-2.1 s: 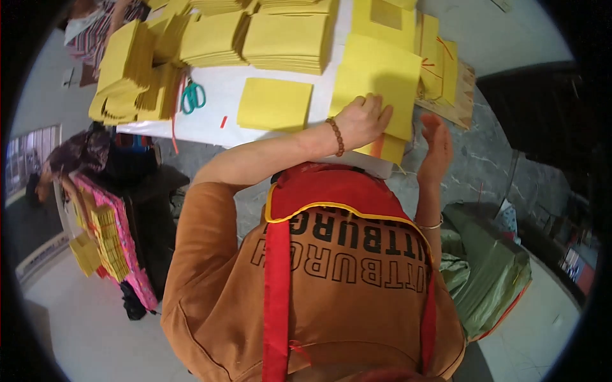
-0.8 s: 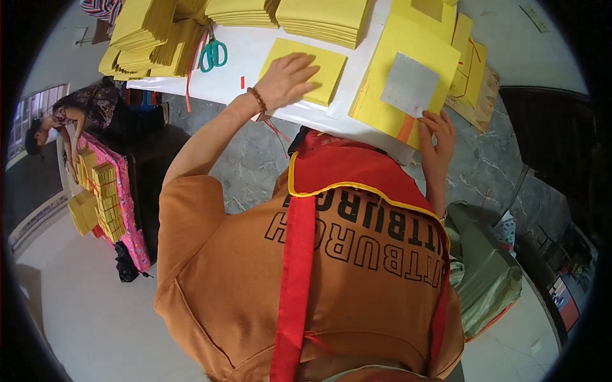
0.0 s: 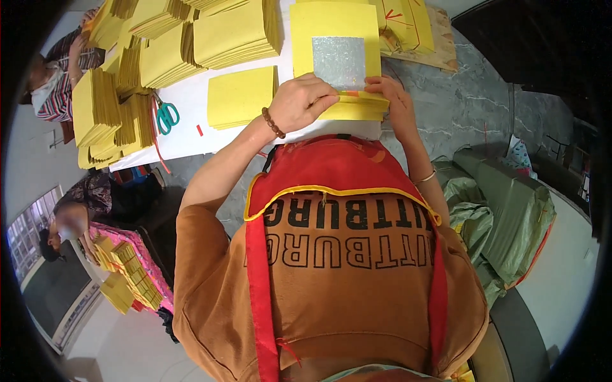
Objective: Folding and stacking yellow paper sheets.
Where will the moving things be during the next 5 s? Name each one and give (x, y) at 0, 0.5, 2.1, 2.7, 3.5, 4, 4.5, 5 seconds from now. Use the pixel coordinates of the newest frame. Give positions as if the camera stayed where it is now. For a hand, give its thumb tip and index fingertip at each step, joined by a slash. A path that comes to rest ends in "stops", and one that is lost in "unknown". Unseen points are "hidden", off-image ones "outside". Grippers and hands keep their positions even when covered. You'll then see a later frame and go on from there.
yellow paper sheets with foil square: (338, 63) (337, 63) (338, 67) (336, 66) (337, 67) (321, 71) (240, 97) (240, 94)
left hand: (335, 102)/(332, 98) (329, 99)/(329, 98) (304, 65)/(297, 78) (299, 62)/(289, 54) (351, 96)/(355, 65) (314, 93)/(331, 64) (246, 116)/(251, 93) (251, 121)/(250, 93)
right hand: (383, 84)/(368, 88) (387, 79)/(368, 88) (366, 84)/(374, 59) (363, 83)/(372, 62) (354, 121)/(360, 93) (422, 80)/(407, 67) (395, 82)/(389, 73) (378, 95)/(378, 91)

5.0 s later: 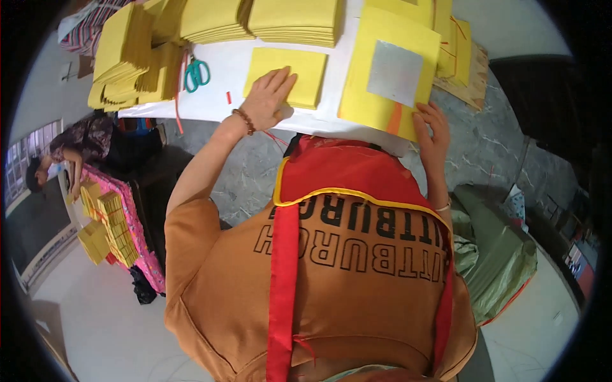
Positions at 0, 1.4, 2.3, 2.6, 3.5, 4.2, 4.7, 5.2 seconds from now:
yellow paper sheets with foil square: (393, 74) (389, 71) (391, 81) (388, 81) (386, 79) (390, 77) (288, 68) (286, 77)
left hand: (284, 104)/(293, 76) (371, 105)/(371, 100) (358, 74)/(345, 78) (358, 68)/(346, 75) (391, 104)/(408, 79) (386, 109)/(404, 92) (287, 87)/(302, 64) (285, 108)/(296, 81)
right hand: (417, 117)/(417, 114) (410, 121)/(410, 111) (408, 112)/(411, 99) (411, 108)/(418, 90) (410, 103)/(415, 87) (400, 129)/(408, 103) (457, 112)/(454, 99) (428, 117)/(429, 107)

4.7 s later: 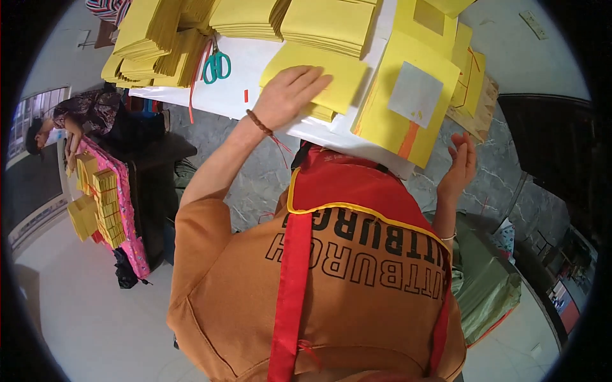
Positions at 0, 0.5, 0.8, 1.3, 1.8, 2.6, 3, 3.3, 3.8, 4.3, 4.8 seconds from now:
yellow paper sheets with foil square: (412, 96) (412, 96) (412, 96) (412, 96) (412, 96) (413, 96) (408, 118) (410, 116) (407, 108) stops
left hand: (310, 95)/(330, 76) (301, 115)/(317, 91) (308, 115)/(335, 90) (383, 145)/(401, 132) (390, 133)/(389, 130) (371, 134)/(384, 115) (361, 125)/(382, 121) (378, 103)/(368, 103) (384, 86)/(364, 97) (410, 130)/(421, 100) (404, 138)/(419, 107)
right hand: (465, 146)/(465, 133) (438, 147)/(440, 137) (422, 143)/(423, 137) (423, 141)/(420, 136) (429, 136)/(421, 134) (418, 145)/(421, 136) (419, 153)/(421, 143) (414, 148)/(415, 140) (423, 130)/(438, 116) (422, 130)/(435, 117) (397, 159)/(412, 138)

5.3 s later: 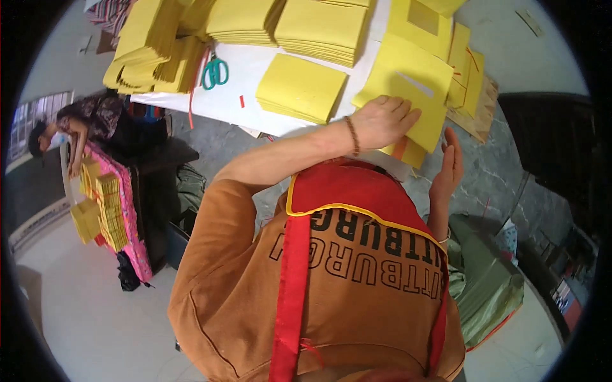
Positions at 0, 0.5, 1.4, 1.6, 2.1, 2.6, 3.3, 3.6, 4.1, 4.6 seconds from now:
yellow paper sheets with foil square: (402, 108) (300, 85) stops
yellow paper sheets with foil square: hidden (402, 103) (402, 103) (402, 103) (402, 101) (402, 116) (402, 103) stops
left hand: (393, 128)/(411, 109) (293, 107)/(310, 86) (374, 144)/(383, 128) (378, 144)/(385, 133) (379, 125)/(382, 120) (355, 116)/(375, 112) (370, 90)/(354, 97) (372, 89)/(364, 88) (403, 125)/(415, 104) (396, 133)/(413, 107)
right hand: (451, 148)/(448, 130) (439, 143)/(436, 131) (414, 145)/(415, 137) (419, 143)/(414, 137) (414, 143)/(417, 134) (416, 149)/(420, 138) (420, 128)/(435, 111) (420, 125)/(435, 109) (418, 124)/(431, 110) (398, 152)/(410, 130)

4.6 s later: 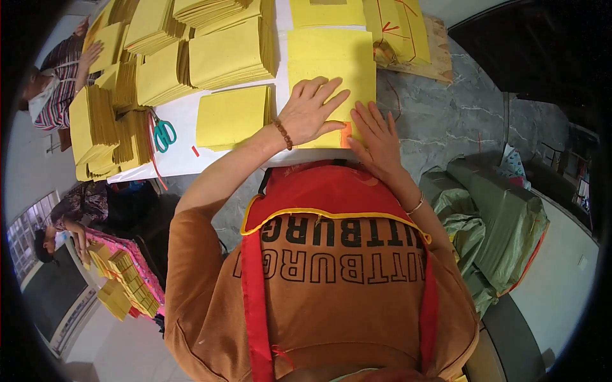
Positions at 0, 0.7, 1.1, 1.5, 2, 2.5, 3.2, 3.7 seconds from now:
yellow paper sheets with foil square: (332, 92) (230, 115) (239, 115) (232, 117) stops
yellow paper sheets with foil square: hidden (336, 88) (336, 88) (336, 88) (334, 88) (333, 88) (334, 85) (337, 104)
left hand: (342, 121)/(347, 89) (233, 129)/(242, 102) (245, 138)/(244, 111) (245, 142)/(247, 104) (326, 142)/(328, 128) (324, 126)/(323, 125) (319, 126)/(320, 115) (297, 131)/(306, 117)
right hand: (352, 138)/(355, 112) (390, 107)/(384, 94) (374, 119)/(370, 109) (363, 124)/(360, 117) (369, 117)/(361, 116) (376, 109)/(362, 116) (364, 123)/(362, 112) (366, 140)/(364, 126)

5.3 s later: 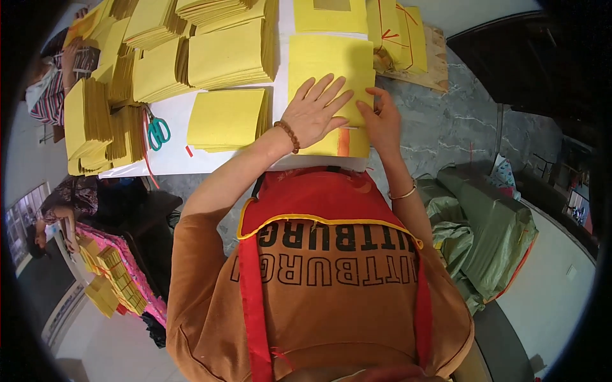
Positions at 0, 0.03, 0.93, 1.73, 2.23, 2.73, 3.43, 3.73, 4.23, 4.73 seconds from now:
yellow paper sheets with foil square: (331, 91) (331, 91) (335, 88) (234, 116) (226, 116) stops
left hand: (344, 120)/(349, 92) (343, 120)/(349, 92) (345, 116)/(350, 91) (239, 139)/(245, 116) (268, 153)/(273, 117) (322, 142)/(320, 135) (319, 132)/(319, 132) (317, 132)/(318, 132) (314, 141)/(319, 124) (297, 139)/(308, 128)
right hand: (361, 104)/(369, 92) (361, 104)/(369, 92) (388, 119)/(378, 104) (384, 122)/(377, 113) (362, 128)/(360, 122) (367, 122)/(358, 121) (379, 120)/(360, 122) (386, 120)/(361, 121) (361, 129)/(361, 121) (367, 148)/(367, 132)

